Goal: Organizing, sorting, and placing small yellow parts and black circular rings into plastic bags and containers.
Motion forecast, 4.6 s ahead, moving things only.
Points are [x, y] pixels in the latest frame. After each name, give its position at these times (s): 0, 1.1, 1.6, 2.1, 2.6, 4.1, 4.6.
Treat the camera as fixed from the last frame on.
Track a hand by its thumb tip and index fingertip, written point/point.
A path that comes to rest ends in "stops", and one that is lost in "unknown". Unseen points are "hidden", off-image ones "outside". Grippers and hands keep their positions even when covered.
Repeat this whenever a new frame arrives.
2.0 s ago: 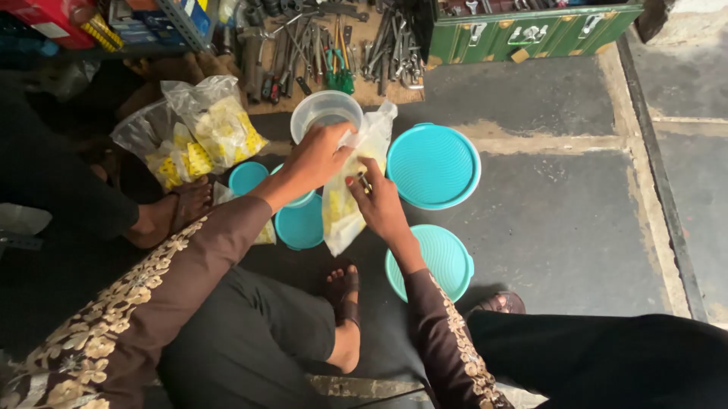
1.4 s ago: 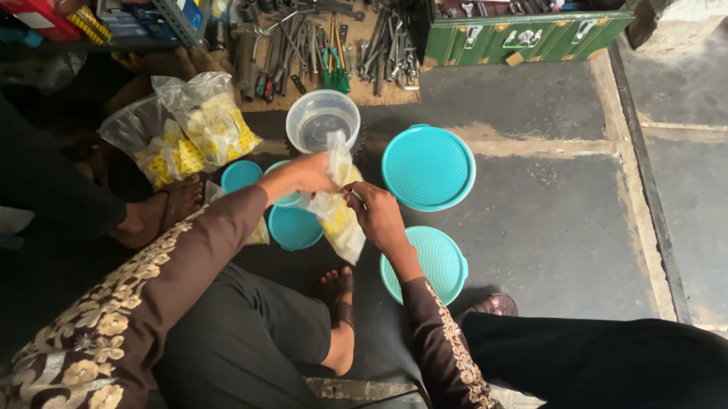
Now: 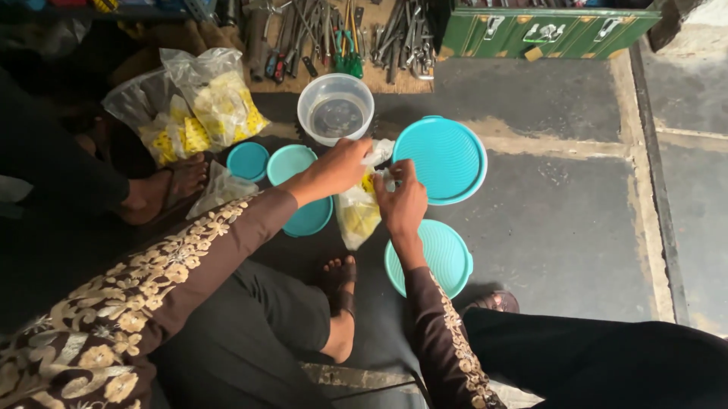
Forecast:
translucent plastic carrier bag: [359, 202] [383, 199] [360, 195] [360, 206] [356, 188] [346, 165] [331, 157]
thin dark metal rod tool: hidden hidden hidden [424, 248] hidden [337, 270] [358, 274]
small yellow parts packet: hidden hidden hidden hidden [403, 186] [364, 223] [370, 211]
bunch of yellow parts packets: [359, 212] [385, 203] [364, 198] [356, 215] [360, 189] [345, 167] [339, 159]
left hand: [359, 162]/[367, 154] [378, 169]/[374, 164] [370, 163]/[364, 162] [376, 177]/[368, 175] [378, 129]/[361, 134] [339, 90]/[320, 113] [355, 93]/[345, 107]
right hand: [374, 175]/[395, 173] [421, 174]/[425, 178] [366, 189]/[389, 175] [363, 198]/[376, 190] [378, 203]/[380, 185] [362, 217]/[364, 223] [376, 225]/[379, 225]

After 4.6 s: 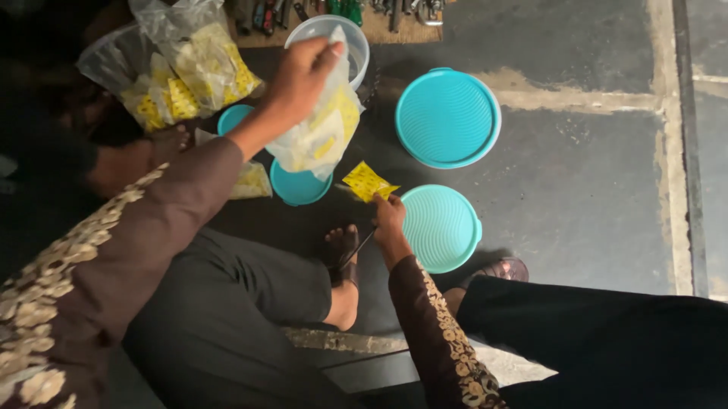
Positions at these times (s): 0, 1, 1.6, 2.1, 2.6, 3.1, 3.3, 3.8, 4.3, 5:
translucent plastic carrier bag: [318, 125] [345, 130] [363, 186] [357, 167] [349, 138] [287, 140] [285, 138] [359, 166] [388, 145] [335, 149]
thin dark metal rod tool: [359, 245] hidden hidden hidden hidden hidden hidden [396, 203] [382, 180] [423, 215]
small yellow parts packet: [369, 182] [357, 190] [371, 186] [387, 181] stops
bunch of yellow parts packets: [328, 127] [356, 138] [370, 184] [359, 171] [355, 138] [287, 148] [287, 142] [356, 177] [378, 155] [357, 176]
left hand: [341, 47]/[332, 64] [306, 33]/[296, 61] [372, 169]/[366, 153] [356, 145]/[358, 139] [325, 87]/[324, 85] [254, 46]/[244, 44] [239, 40]/[231, 39] [301, 156]/[309, 151] [341, 173]/[347, 169] [341, 133]/[320, 142]
right hand: [376, 195]/[380, 195] [394, 165]/[382, 165] [369, 156]/[364, 152] [384, 163]/[384, 157] [321, 147]/[332, 154] [279, 181]/[291, 181] [271, 206]/[291, 203] [387, 101]/[392, 138] [459, 89]/[451, 101] [420, 146]/[415, 149]

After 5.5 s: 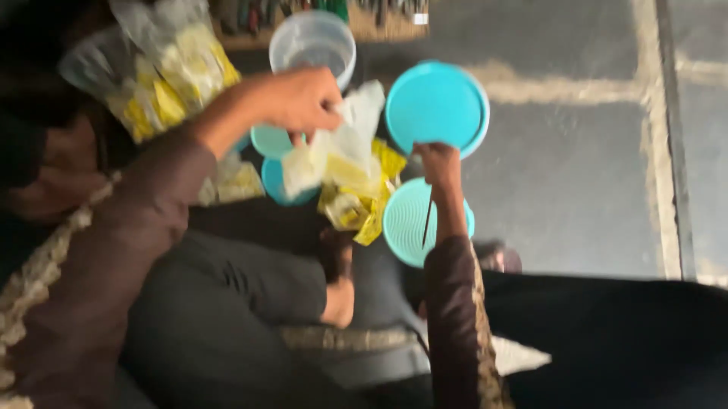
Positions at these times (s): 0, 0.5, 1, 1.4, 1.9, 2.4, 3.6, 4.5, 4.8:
translucent plastic carrier bag: [339, 145] [342, 157] [329, 125] [347, 140] [303, 119] [318, 119] [247, 188] [254, 219] [254, 219]
thin dark metal rod tool: [429, 212] [436, 219] hidden hidden hidden hidden [408, 207] [437, 142] [439, 143]
white packet with ring and yellow label: hidden hidden hidden hidden hidden hidden [361, 153] [349, 107] [377, 145]
left hand: [339, 127]/[313, 131] [332, 114]/[306, 121] [323, 55]/[324, 73] [371, 60]/[370, 78] [267, 31]/[277, 32] [327, 51]/[333, 57] [241, 134]/[219, 106] [340, 109]/[338, 103] [366, 160]/[378, 151]
right hand: [418, 151]/[415, 154] [422, 148]/[419, 147] [357, 177]/[357, 152] [345, 184]/[337, 162] [362, 173]/[369, 162] [343, 176]/[339, 156] [374, 166]/[381, 170] [519, 116]/[500, 132] [523, 115]/[502, 125]

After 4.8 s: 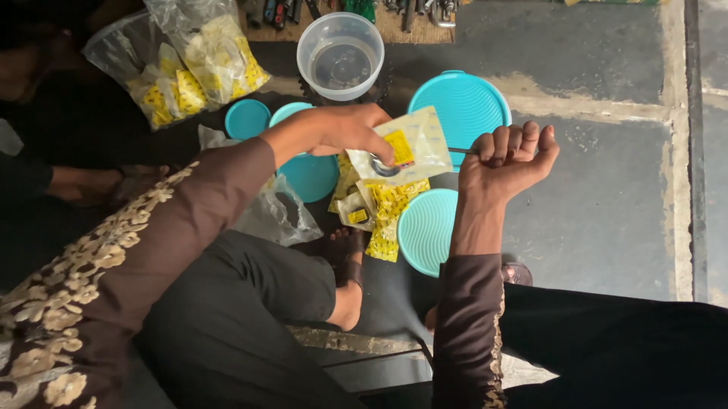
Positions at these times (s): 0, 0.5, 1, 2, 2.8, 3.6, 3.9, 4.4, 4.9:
thin dark metal rod tool: [464, 151] [467, 139] [488, 144] hidden [485, 262] [477, 261] [491, 266] [491, 257] [494, 262]
white packet with ring and yellow label: [399, 149] [402, 128] [399, 118] [448, 218] stops
large turquoise ribbed lid: [461, 117] [461, 117] [461, 117] [461, 117] [461, 117] [461, 117] [461, 117] [479, 114] [536, 187]
left hand: [390, 164]/[401, 155] [390, 147]/[389, 137] [376, 136]/[387, 117] [447, 205]/[442, 180] [453, 233]/[457, 215] [448, 234]/[461, 212] [448, 235]/[456, 212] [466, 168]/[469, 164] [490, 206]/[497, 198]
right hand: [553, 130]/[531, 138] [499, 114]/[460, 98] [491, 110]/[449, 116] outside/[679, 69] [479, 254]/[476, 250] [464, 250]/[468, 247] [474, 246]/[471, 246] stops

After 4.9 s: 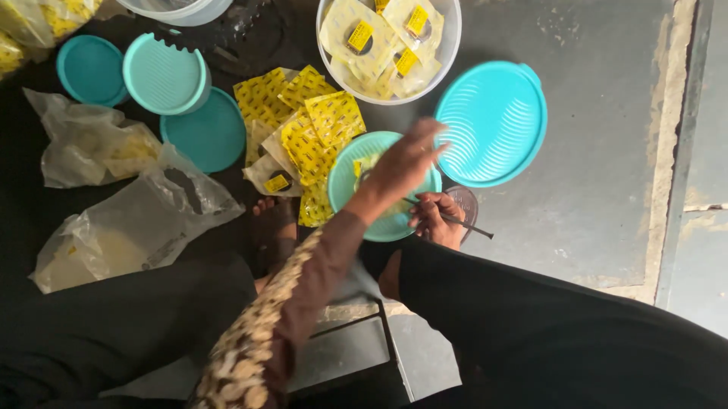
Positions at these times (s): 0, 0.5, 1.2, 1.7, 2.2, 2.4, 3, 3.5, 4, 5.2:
thin dark metal rod tool: [447, 217] [449, 215] [432, 218] [430, 216] [429, 217] stops
white packet with ring and yellow label: [369, 176] [384, 180] [381, 177] stops
left hand: [434, 155]/[442, 143] [384, 192]/[386, 178] stops
right hand: [428, 198]/[420, 200] [441, 199]/[426, 194] [412, 200]/[409, 202] stops

